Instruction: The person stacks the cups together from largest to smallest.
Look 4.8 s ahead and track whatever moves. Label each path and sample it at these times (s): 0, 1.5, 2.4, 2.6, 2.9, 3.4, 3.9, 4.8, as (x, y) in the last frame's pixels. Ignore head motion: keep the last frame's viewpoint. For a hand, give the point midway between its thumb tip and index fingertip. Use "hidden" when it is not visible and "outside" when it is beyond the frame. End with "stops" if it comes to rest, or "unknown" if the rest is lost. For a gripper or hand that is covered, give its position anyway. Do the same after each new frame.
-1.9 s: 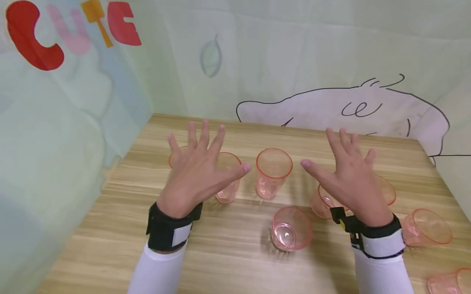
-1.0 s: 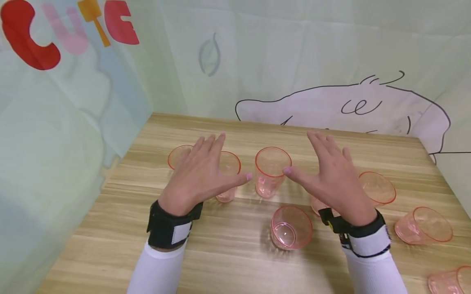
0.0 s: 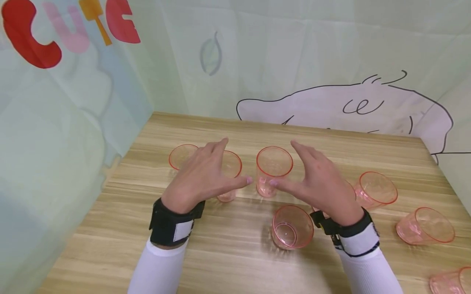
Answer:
clear pink plastic cup: (228, 176) (229, 175) (232, 177) (232, 177) (234, 177) (236, 177) (238, 177) (244, 176)
clear pink plastic cup: (273, 171) (272, 171) (276, 174) (276, 173) (280, 169) (289, 160) (296, 154) (303, 149)
left hand: (229, 158) (223, 166) (228, 168) (228, 167) (230, 167) (232, 166) (235, 166) (240, 166)
right hand: (273, 162) (270, 165) (269, 168) (270, 169) (273, 165) (283, 156) (288, 152) (299, 147)

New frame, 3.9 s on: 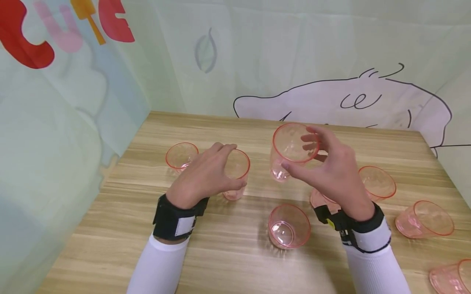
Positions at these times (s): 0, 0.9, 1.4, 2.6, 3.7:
clear pink plastic cup: (235, 174) (240, 174) (244, 173) (255, 175) (255, 181)
clear pink plastic cup: (291, 150) (298, 145) (299, 142) (295, 142) (279, 149)
left hand: (231, 164) (237, 163) (241, 164) (253, 168) (252, 171)
right hand: (284, 148) (294, 143) (297, 142) (295, 143) (277, 150)

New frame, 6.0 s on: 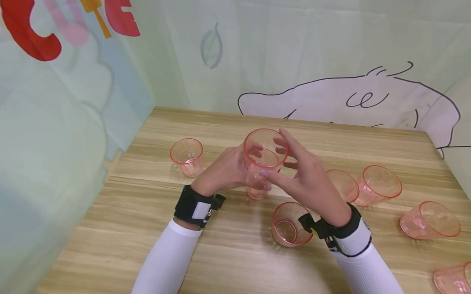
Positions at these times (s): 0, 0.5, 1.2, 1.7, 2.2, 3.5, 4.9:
left hand: (258, 168) (257, 169) (257, 158) (257, 160) stops
right hand: (262, 152) (260, 153) (260, 155) (261, 156) (268, 159) (270, 179) (270, 196)

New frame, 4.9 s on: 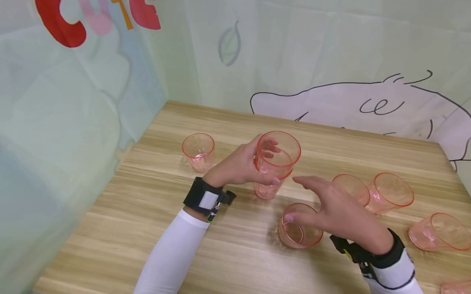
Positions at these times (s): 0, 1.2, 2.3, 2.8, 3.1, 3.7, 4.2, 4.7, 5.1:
clear pink plastic cup: (300, 226) (300, 226) (298, 226) (297, 222) (295, 218) (300, 211) (304, 203) (310, 195) (315, 189)
right hand: (281, 196) (275, 210) (276, 222) (277, 218) (281, 212) (283, 202) (288, 197) (294, 189) (300, 183)

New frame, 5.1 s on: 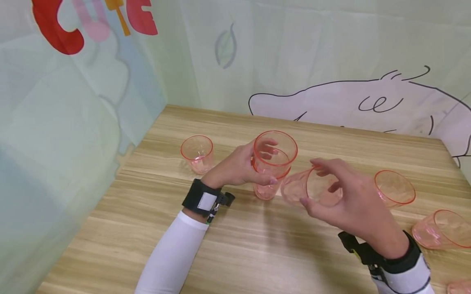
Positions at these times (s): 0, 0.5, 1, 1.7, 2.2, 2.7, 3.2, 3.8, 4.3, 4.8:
clear pink plastic cup: (312, 188) (317, 184) (326, 174) (333, 167) (332, 164) (328, 160) (324, 157) (319, 154) (309, 149) (304, 145)
right hand: (297, 182) (304, 177) (318, 167) (334, 158) (334, 154) (332, 151) (329, 150) (327, 145) (319, 145) (307, 142)

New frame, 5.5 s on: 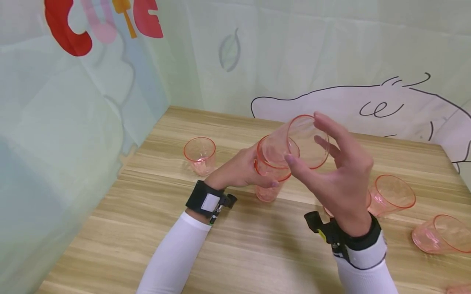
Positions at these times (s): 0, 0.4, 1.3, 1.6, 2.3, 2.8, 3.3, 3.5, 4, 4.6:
clear pink plastic cup: (297, 145) (293, 144) (280, 147) stops
right hand: (293, 139) (286, 136) (272, 140) (271, 140) (274, 143) (279, 146) (284, 151) (289, 153) (288, 159) (290, 164)

